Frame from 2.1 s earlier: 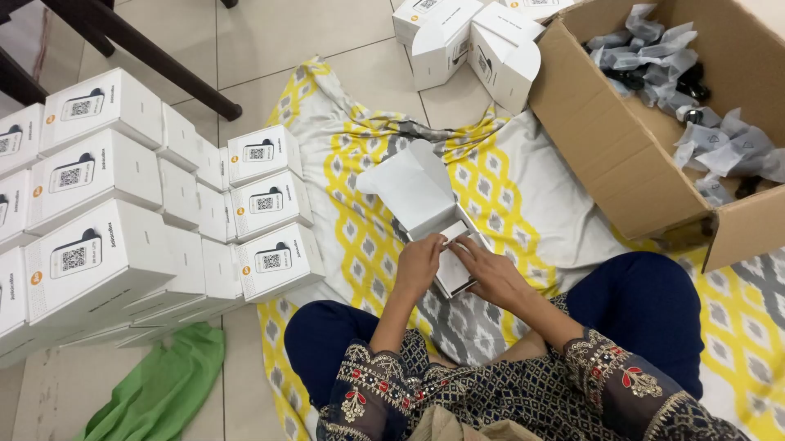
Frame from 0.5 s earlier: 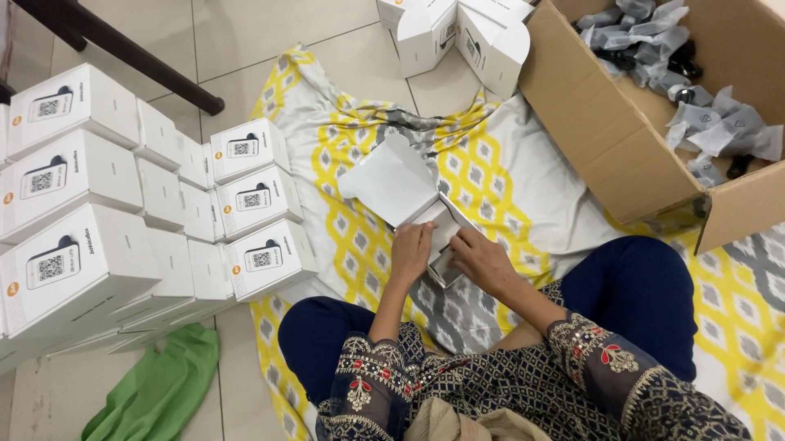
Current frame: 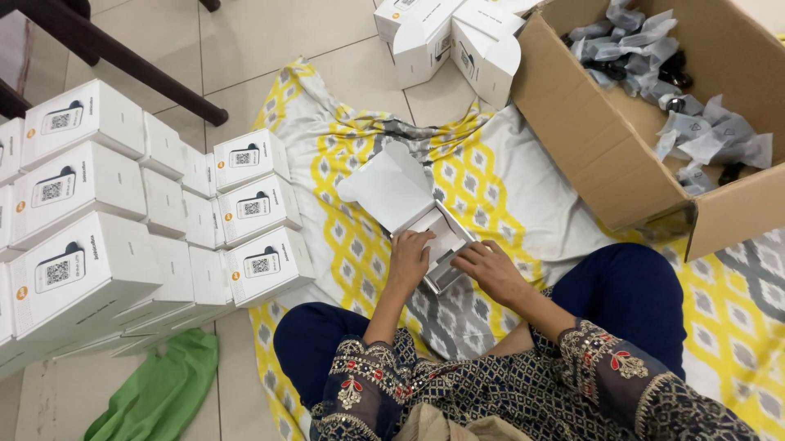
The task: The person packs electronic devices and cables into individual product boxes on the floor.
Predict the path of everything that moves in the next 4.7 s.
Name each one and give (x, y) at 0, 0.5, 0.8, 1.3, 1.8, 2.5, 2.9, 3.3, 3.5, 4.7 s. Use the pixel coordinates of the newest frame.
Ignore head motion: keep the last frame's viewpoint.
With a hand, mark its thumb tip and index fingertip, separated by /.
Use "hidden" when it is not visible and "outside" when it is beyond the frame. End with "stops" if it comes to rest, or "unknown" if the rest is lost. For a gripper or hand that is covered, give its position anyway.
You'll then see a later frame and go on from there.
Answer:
white product box: (429, 240) (431, 212) (432, 210) (432, 210) (432, 210) (432, 210) (432, 210) (432, 210) (443, 220) (442, 212)
plastic-wrapped power adapter: hidden hidden hidden hidden hidden (649, 86) (511, 201) (466, 233) (468, 226) (474, 213)
left hand: (427, 250)/(433, 237) (440, 217)/(444, 209) (562, 150)/(567, 136) (609, 118)/(603, 98) (603, 103)/(603, 89) (625, 118)/(640, 81) (499, 223)/(501, 187) (474, 254)/(458, 205) (461, 237)/(445, 201) (476, 215)/(475, 194)
right hand: (473, 273)/(455, 262) (474, 265)/(457, 234) (584, 167)/(582, 146) (607, 144)/(603, 135) (615, 146)/(625, 123) (676, 78)/(673, 63) (511, 210)/(511, 194) (466, 240)/(472, 225) (467, 230)/(474, 210) (490, 214)/(486, 207)

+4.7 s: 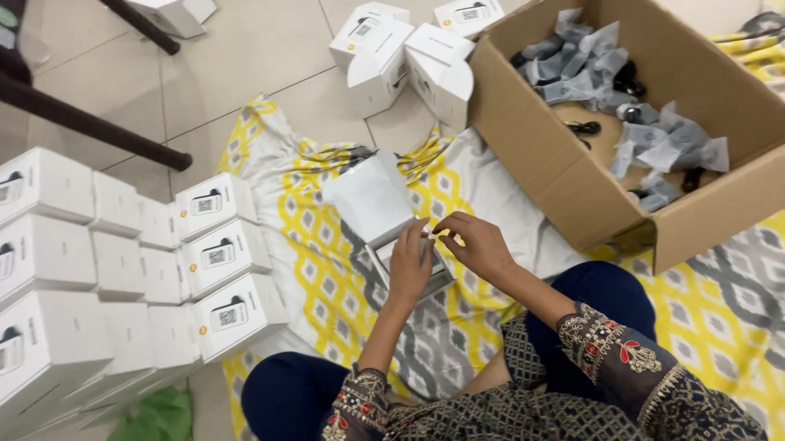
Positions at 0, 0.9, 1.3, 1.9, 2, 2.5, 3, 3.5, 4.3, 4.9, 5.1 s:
white product box: (397, 245) (397, 245) (397, 245) (397, 245) (397, 245) (407, 241) (418, 242) (430, 254) (428, 255) (426, 267) (429, 271)
coiled black cable: (584, 129) (553, 132) (575, 130) (416, 250) (413, 251) (420, 269) (420, 269) (420, 269) (420, 269) hidden hidden
left hand: (431, 242)/(428, 220) (570, 123)/(568, 117) (567, 171)/(548, 127) (407, 261)/(405, 254) (404, 261)/(404, 256) (377, 240)/(367, 226) (364, 238)/(374, 222) (382, 245)/(389, 237) (389, 253)/(389, 241) (371, 249)/(393, 238) (399, 261)/(396, 245)
right hand: (445, 239)/(439, 232) (558, 148)/(557, 125) (574, 135)/(583, 114) (422, 253)/(423, 241) (420, 254)/(419, 243) (417, 214)/(421, 208) (449, 171)/(426, 179) (451, 211)/(446, 201) (463, 197)/(446, 209) (441, 223)/(438, 222) (441, 238)/(442, 226)

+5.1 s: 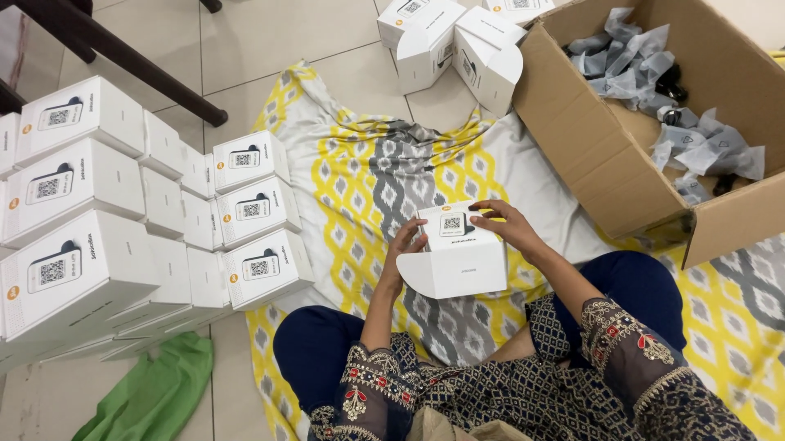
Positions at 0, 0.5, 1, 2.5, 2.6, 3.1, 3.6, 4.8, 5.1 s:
white product box: (456, 251) (453, 255) (452, 255) (443, 208) (444, 207) (441, 205) (440, 214) (406, 215) (299, 153)
left hand: (428, 237)/(425, 223) (428, 253)/(413, 221) (429, 261)/(404, 220) (403, 191)/(404, 180) (405, 187)/(409, 172) (405, 185)/(405, 174) (399, 203)/(409, 196) (388, 209)/(404, 203) (300, 171)/(287, 187)
right hand: (472, 220)/(472, 210) (465, 234)/(475, 210) (462, 244)/(475, 208) (479, 184)/(489, 195) (473, 185)/(482, 191) (470, 174)/(471, 164) (471, 204)/(466, 187) (408, 212)/(410, 194) (332, 164)/(366, 132)

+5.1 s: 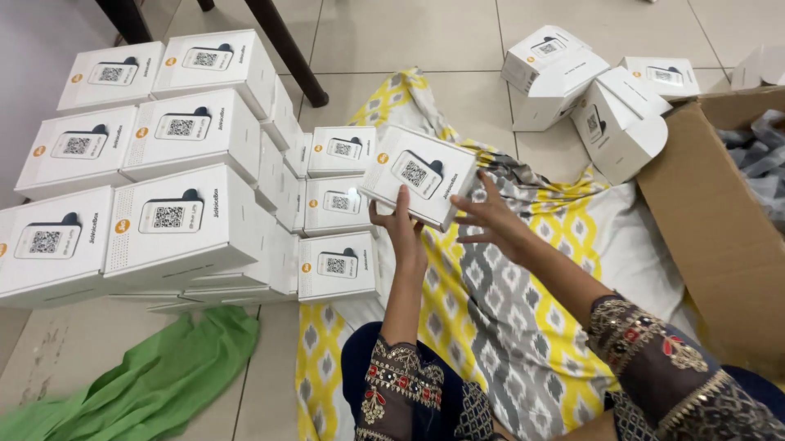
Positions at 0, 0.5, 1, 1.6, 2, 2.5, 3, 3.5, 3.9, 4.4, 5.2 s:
white product box: (418, 176) (341, 142) (322, 146) stops
white product box: hidden hidden (429, 152) (420, 140) (449, 145) (479, 143) (500, 277) (552, 280) (558, 287) (557, 296) (541, 293)
left hand: (410, 193)/(380, 201) (376, 199)/(355, 197) (382, 202)/(368, 195) (407, 214)/(399, 209) (429, 221)/(421, 213) (439, 229)/(436, 219) (444, 241)/(446, 245) (494, 281)/(502, 279) (521, 319)/(527, 299) (499, 330)/(509, 323) (505, 335)/(515, 327)
right hand: (455, 200)/(485, 174) (367, 146)/(388, 135) (376, 168)/(383, 160) (400, 179)/(436, 130) (477, 189)/(481, 126) (485, 190)/(497, 124) (550, 318)/(518, 244) (522, 322)/(538, 280) (595, 281)/(593, 268) (655, 201)/(654, 174) (538, 314)/(549, 271)

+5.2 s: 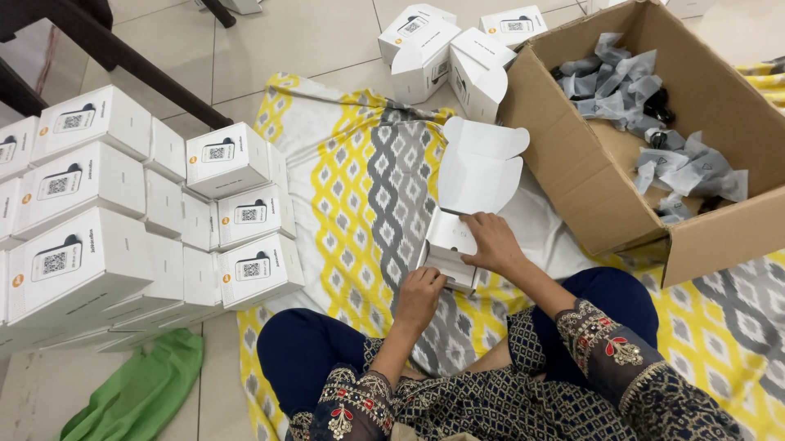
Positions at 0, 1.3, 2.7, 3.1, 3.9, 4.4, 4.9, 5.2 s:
white product box: (456, 239) (461, 251) (462, 249) (462, 244) (439, 221) stops
plastic-wrapped power adapter: hidden hidden hidden hidden hidden hidden (644, 145) (530, 222)
left hand: (437, 287)/(443, 277) (449, 275)/(435, 244) (443, 275)/(431, 270) (463, 293)/(451, 277) (509, 236)/(500, 213) (632, 167)/(638, 152) (615, 165)/(620, 136) (521, 214)/(528, 199)
right hand: (465, 260)/(465, 217) (470, 283)/(458, 250) (452, 290)/(451, 272) (459, 260)/(451, 238) (517, 222)/(513, 201) (626, 190)/(630, 174) (628, 172)/(628, 162) (526, 242)/(520, 222)

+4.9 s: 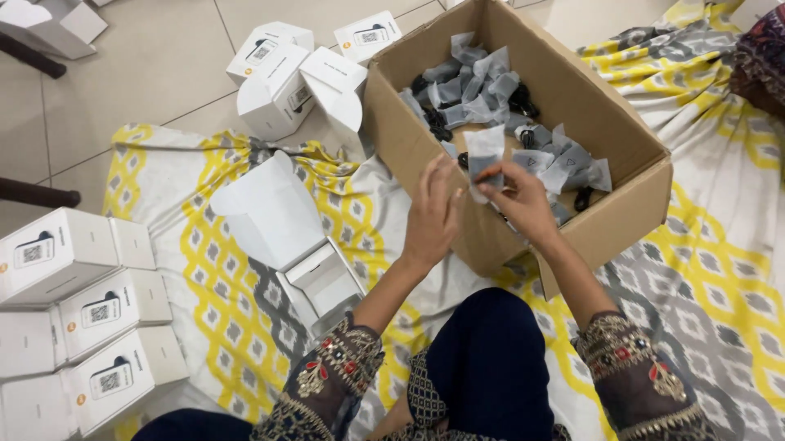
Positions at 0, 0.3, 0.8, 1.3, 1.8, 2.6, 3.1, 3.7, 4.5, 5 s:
plastic-wrapped power adapter: (486, 163) (386, 271) (330, 288) (341, 278) (337, 275) stops
coiled black cable: (464, 160) (464, 160) hidden hidden hidden hidden hidden (406, 230) (333, 300) (322, 299)
left hand: (458, 193)/(454, 164) (374, 265)/(378, 247) (331, 287)/(321, 275) (319, 295)/(315, 273) (327, 301)/(325, 278) (454, 184)/(459, 152) (479, 168)/(476, 164) (400, 242)/(398, 224) (326, 276)/(320, 262) (258, 250)/(287, 239)
right hand: (481, 190)/(479, 180) (395, 286)/(384, 266) (339, 301)/(326, 271) (353, 267)/(343, 260) (346, 260)/(347, 260) (466, 164)/(460, 146) (475, 166)/(479, 159) (416, 246)/(420, 230) (343, 318)/(342, 298) (339, 315)/(339, 297)

